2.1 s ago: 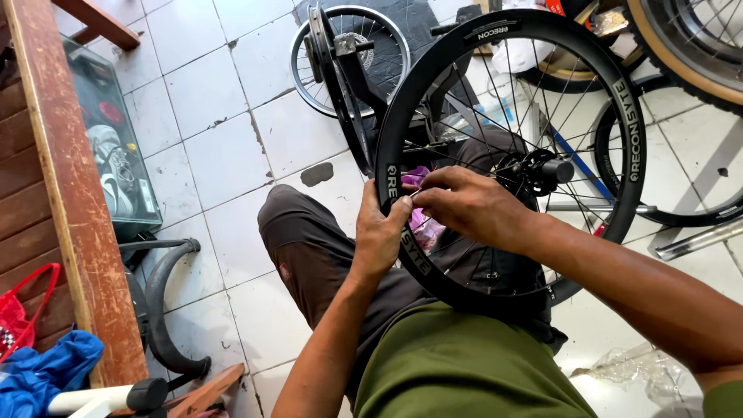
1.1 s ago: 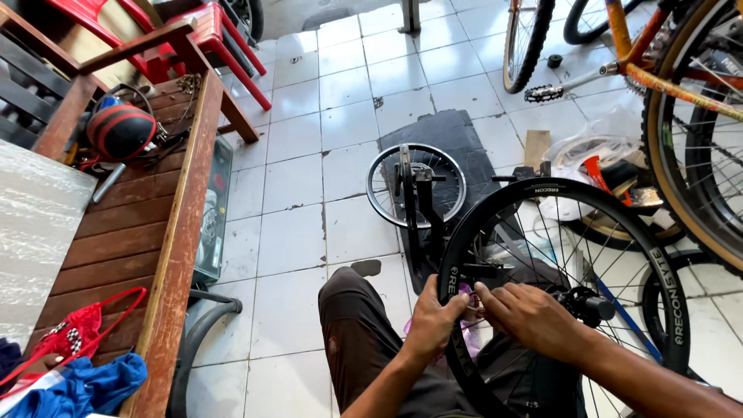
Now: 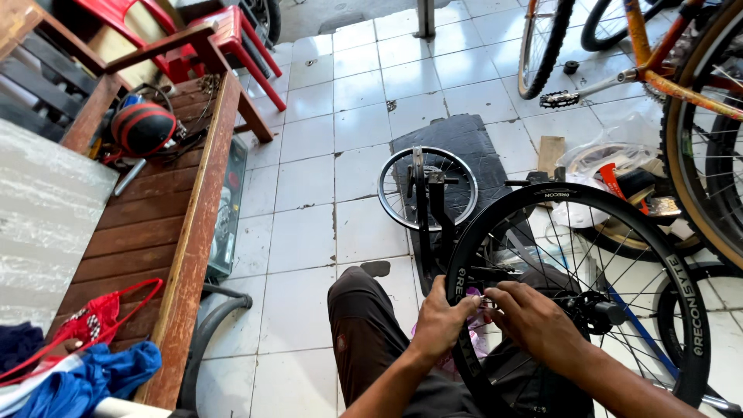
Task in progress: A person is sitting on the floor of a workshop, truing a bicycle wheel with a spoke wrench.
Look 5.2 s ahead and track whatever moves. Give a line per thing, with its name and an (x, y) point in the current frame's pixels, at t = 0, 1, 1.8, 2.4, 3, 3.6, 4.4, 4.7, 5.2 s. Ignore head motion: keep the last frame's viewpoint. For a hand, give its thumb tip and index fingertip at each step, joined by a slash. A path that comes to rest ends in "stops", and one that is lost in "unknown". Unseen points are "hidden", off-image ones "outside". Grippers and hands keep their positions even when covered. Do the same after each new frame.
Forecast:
left hand: (479, 294)/(442, 273) (476, 290)/(472, 281) (481, 285)/(447, 271) (482, 290)/(473, 282) (454, 290)/(463, 295) (458, 289)/(465, 297) (459, 292)/(474, 306) (458, 289)/(468, 302) (457, 291)/(467, 303)
right hand: (489, 316)/(486, 292) (489, 320)/(486, 290) (487, 312)/(491, 301) (491, 314)/(492, 296) (495, 309)/(490, 296) (484, 326)/(488, 305) (492, 324)/(488, 298) (488, 328)/(485, 301) (487, 324)/(487, 309)

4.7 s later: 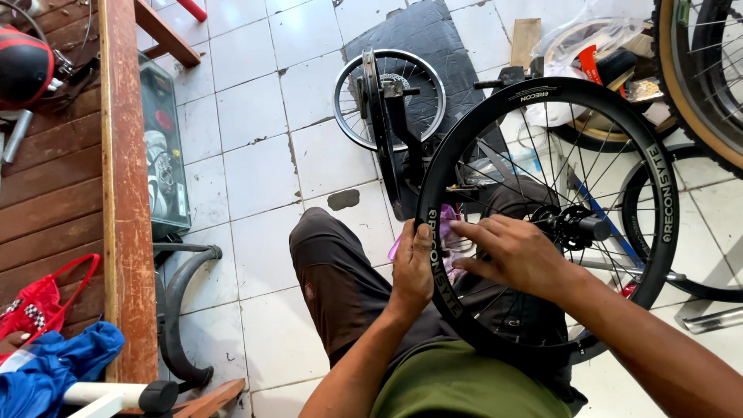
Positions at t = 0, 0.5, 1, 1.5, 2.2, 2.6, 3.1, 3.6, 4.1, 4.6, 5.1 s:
small metal spoke wrench: (457, 245) (455, 243) (455, 239) (467, 225) (456, 238) (459, 253) (456, 237) (451, 237) (447, 239) (449, 234) (453, 237)
left hand: (423, 222)/(435, 232) (422, 222)/(434, 232) (421, 228)/(432, 236) (428, 227)/(434, 219) (438, 241)/(408, 207) (434, 206)/(423, 188) (444, 220)/(422, 193) (435, 228)/(420, 196) (431, 220)/(428, 205) (446, 229)/(432, 211) (450, 233)/(438, 218)
right hand: (458, 257)/(454, 229) (456, 254)/(456, 237) (466, 237)/(456, 229) (481, 229)/(469, 216) (462, 243)/(457, 229) (464, 268)/(460, 246) (451, 245)/(452, 228) (449, 249)/(463, 234) (444, 259)/(443, 229) (450, 237)/(456, 226) (453, 229)/(452, 247)

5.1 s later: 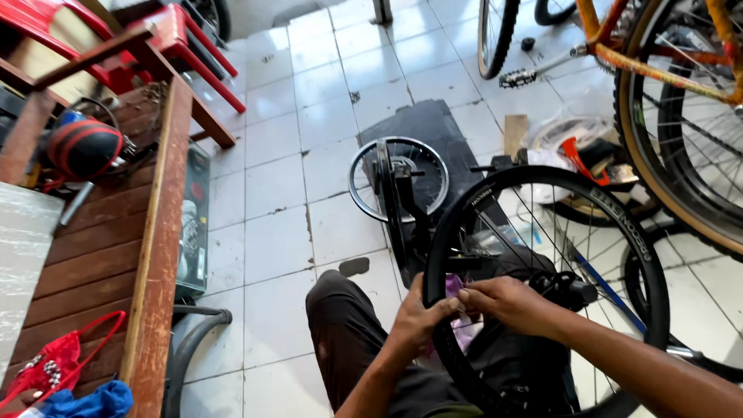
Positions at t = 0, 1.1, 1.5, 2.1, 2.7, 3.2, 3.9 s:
right hand: (460, 294)/(460, 312) (458, 311)/(465, 305) (465, 307)/(473, 310) (464, 324)/(463, 298) (467, 303)/(468, 294) (460, 303)/(479, 317) (466, 324)/(463, 305)

